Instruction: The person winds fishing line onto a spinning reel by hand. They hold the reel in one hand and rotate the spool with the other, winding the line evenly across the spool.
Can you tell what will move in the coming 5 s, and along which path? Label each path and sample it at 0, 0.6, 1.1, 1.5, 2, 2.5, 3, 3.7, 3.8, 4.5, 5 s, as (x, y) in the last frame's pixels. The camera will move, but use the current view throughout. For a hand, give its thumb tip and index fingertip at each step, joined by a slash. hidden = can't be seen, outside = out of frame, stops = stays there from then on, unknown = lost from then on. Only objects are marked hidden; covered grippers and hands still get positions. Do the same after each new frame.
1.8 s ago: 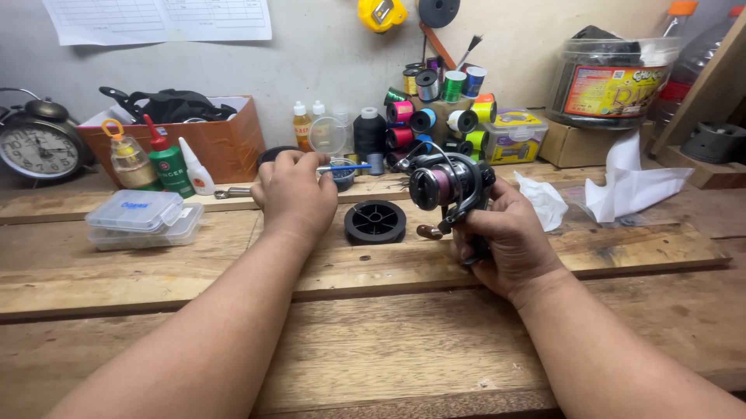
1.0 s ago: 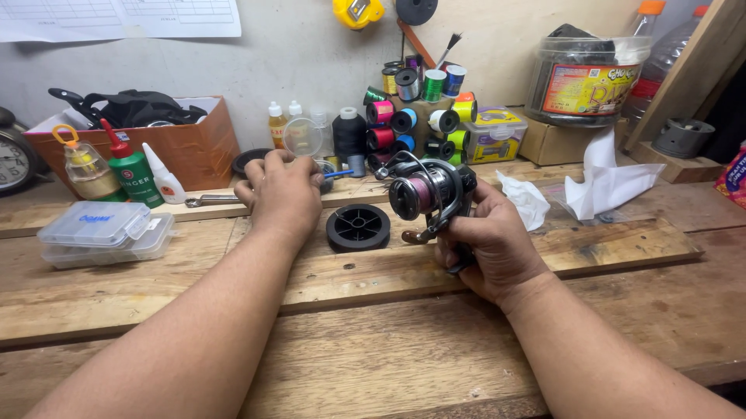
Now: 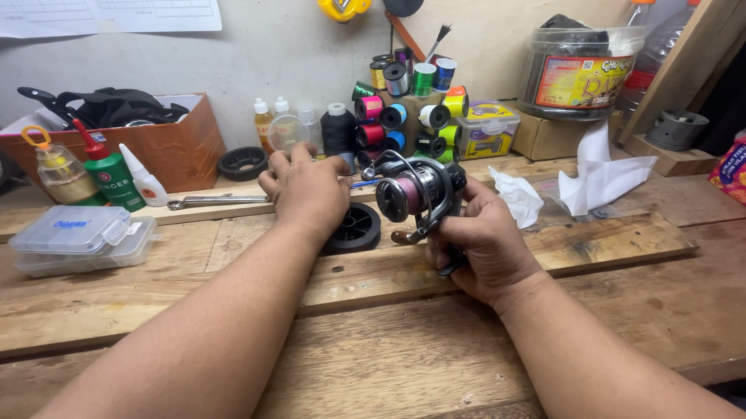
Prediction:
spinning fishing reel: (421, 193) (422, 193) (421, 194) (418, 196) (419, 196) (421, 196) (414, 198) (401, 211) (404, 212) (418, 190) (408, 209)
small clear lidded grease cup: hidden (307, 176) (307, 174) (314, 172) (299, 168) (290, 176) (278, 186) stops
left hand: (348, 183)/(345, 174) (291, 149)/(267, 112) (305, 173)/(306, 172) (315, 177)/(314, 176) (300, 179)/(301, 176) (308, 186)/(314, 163) (365, 215)/(382, 175) (340, 179)/(357, 197) (351, 185)/(365, 195) (411, 248)/(401, 237) (349, 208)/(362, 200)
right hand: (424, 231)/(431, 194) (424, 232)/(431, 195) (425, 234)/(433, 197) (422, 235)/(430, 198) (420, 235)/(429, 199) (422, 236)/(433, 199) (414, 237)/(426, 199) (445, 206)/(421, 191) (448, 187)/(428, 196) (468, 169)/(454, 189) (441, 185)/(435, 191)

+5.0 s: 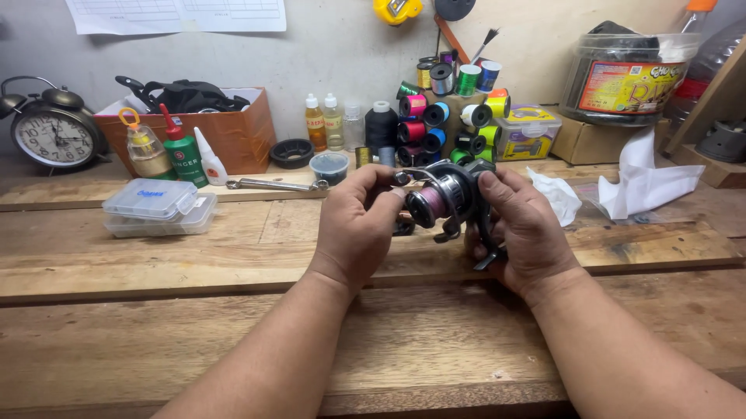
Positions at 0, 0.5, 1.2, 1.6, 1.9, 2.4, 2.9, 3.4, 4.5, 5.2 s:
spinning fishing reel: (449, 193) (464, 182) (450, 190) (447, 188) (444, 190) (441, 191) (440, 194) (432, 200) (447, 184) (437, 200)
left hand: (394, 188)/(406, 183) (431, 214)/(411, 204) (424, 192)/(417, 212) (437, 215)/(418, 189) (411, 192)/(420, 197) (408, 202)/(414, 212) (423, 204)/(418, 211) (402, 204)/(396, 212) (438, 210)/(428, 203) (388, 168)/(392, 181)
right hand: (482, 172)/(475, 178) (500, 168)/(494, 177) (472, 177)/(473, 172) (479, 176)/(481, 169) (475, 181)/(477, 174) (472, 183)/(475, 173) (470, 183)/(471, 172) (465, 188)/(466, 175) (482, 170)/(479, 172) (467, 182)/(464, 179)

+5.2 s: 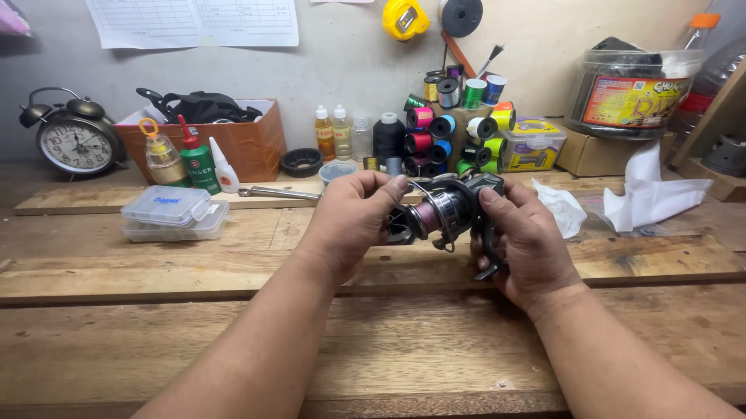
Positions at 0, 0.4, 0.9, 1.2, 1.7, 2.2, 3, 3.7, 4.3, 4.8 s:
spinning fishing reel: (452, 208) (463, 192) (465, 195) (469, 179) (467, 190) (476, 163) (477, 167) (464, 169) (464, 195) (453, 192)
black plastic line spool: (394, 232) (394, 232) (394, 232) (394, 232) (386, 238) (365, 224) stops
left hand: (405, 176)/(408, 189) (438, 233)/(427, 226) (431, 194)/(436, 196) (436, 225)/(428, 218) (420, 188)/(428, 187) (441, 221)/(445, 237) (414, 176)/(420, 210) (441, 208)/(431, 217) (405, 184)/(410, 185) (398, 181)/(401, 183)
right hand: (482, 191)/(479, 188) (499, 173)/(495, 182) (496, 181)/(496, 182) (509, 160)/(502, 161) (494, 174)/(495, 168) (512, 151)/(513, 148) (508, 163)/(531, 145) (506, 155)/(502, 153) (493, 181)/(497, 164) (480, 179)/(486, 155)

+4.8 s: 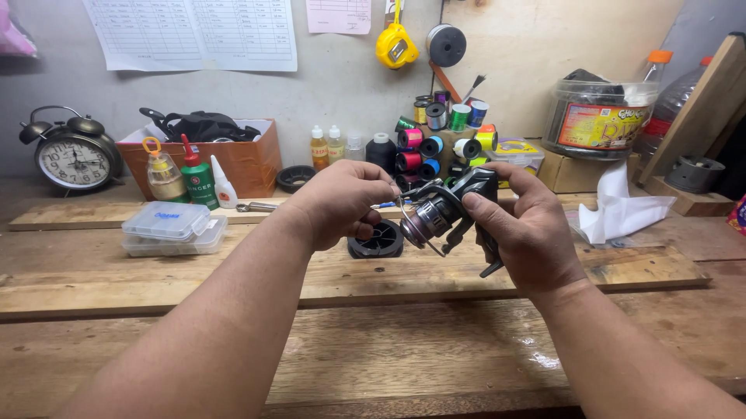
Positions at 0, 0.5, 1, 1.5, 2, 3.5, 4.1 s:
spinning fishing reel: (446, 208) (445, 214) (443, 205) (451, 191) (457, 187) (456, 204) (466, 191)
left hand: (394, 198)/(398, 199) (369, 155)/(374, 159) (400, 180)/(411, 179) (410, 179)/(412, 211) (443, 225)/(432, 245) (423, 211)/(421, 217) (421, 201)/(410, 208)
right hand: (470, 196)/(475, 174) (468, 208)/(473, 177) (455, 202)/(468, 167) (473, 188)/(487, 162) (487, 173)/(492, 166) (483, 188)/(489, 179) (496, 178)/(497, 179)

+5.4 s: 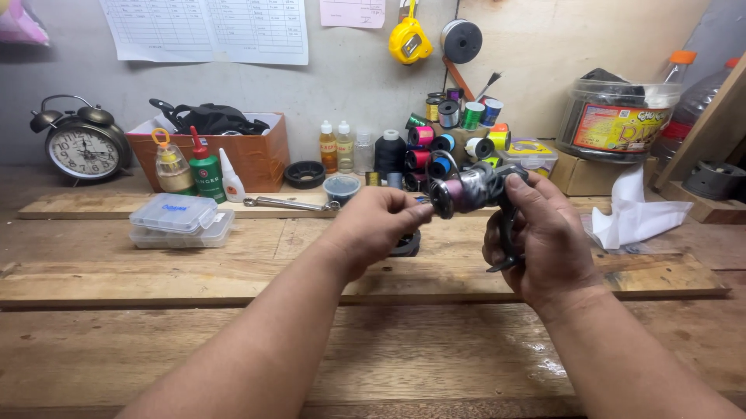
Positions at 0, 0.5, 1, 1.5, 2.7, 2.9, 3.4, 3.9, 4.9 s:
spinning fishing reel: (479, 190) (481, 192) (477, 190) (476, 189) (474, 206) (476, 190) (474, 187) (472, 201) (475, 192)
black plastic line spool: (402, 242) (402, 242) (402, 242) hidden (395, 247) (394, 248) (391, 251) (388, 254) hidden
left hand: (424, 211)/(425, 223) (451, 201)/(452, 226) (435, 224)/(442, 234) (451, 214)/(448, 233) (416, 187)/(419, 193) (442, 204)/(451, 232) (458, 231)/(457, 247) (430, 214)/(439, 208) (452, 222)/(446, 238)
right hand: (510, 178)/(505, 180) (509, 182)/(513, 176) (510, 183)/(507, 175) (504, 181)/(510, 171) (505, 194)/(510, 183) (500, 181)/(509, 171) (510, 175)/(512, 163) (502, 192)/(508, 180) (508, 184)/(513, 174)

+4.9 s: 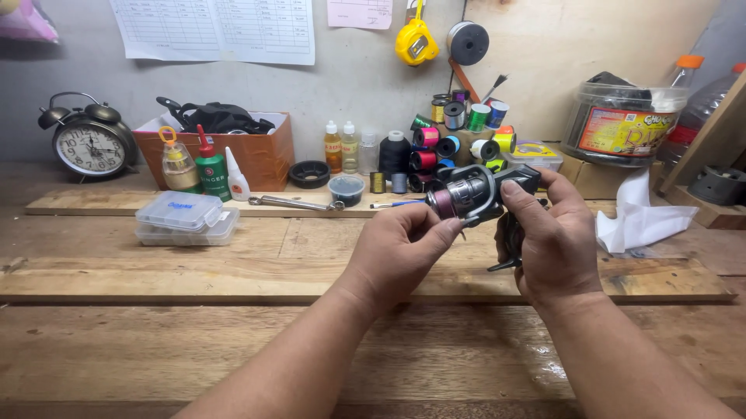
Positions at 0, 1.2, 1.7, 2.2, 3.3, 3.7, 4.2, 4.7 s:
spinning fishing reel: (478, 192) (478, 214) (490, 192) (489, 194) (493, 191) (485, 210) (494, 193) (485, 209)
black plastic line spool: hidden (404, 245) hidden hidden (427, 282) (413, 283) (418, 293) (399, 249)
left hand: (455, 221)/(449, 237) (421, 184)/(425, 194) (449, 226)/(447, 225) (461, 220)/(461, 222) (468, 243)/(453, 237) (437, 205)/(445, 200) (455, 227)/(453, 222) (435, 212)/(438, 205)
right hand: (511, 184)/(515, 175) (512, 198)/(510, 188) (527, 183)/(522, 179) (520, 183)/(522, 176) (524, 179)/(520, 176) (513, 199)/(515, 191) (527, 181)/(524, 181) (519, 198)/(516, 186)

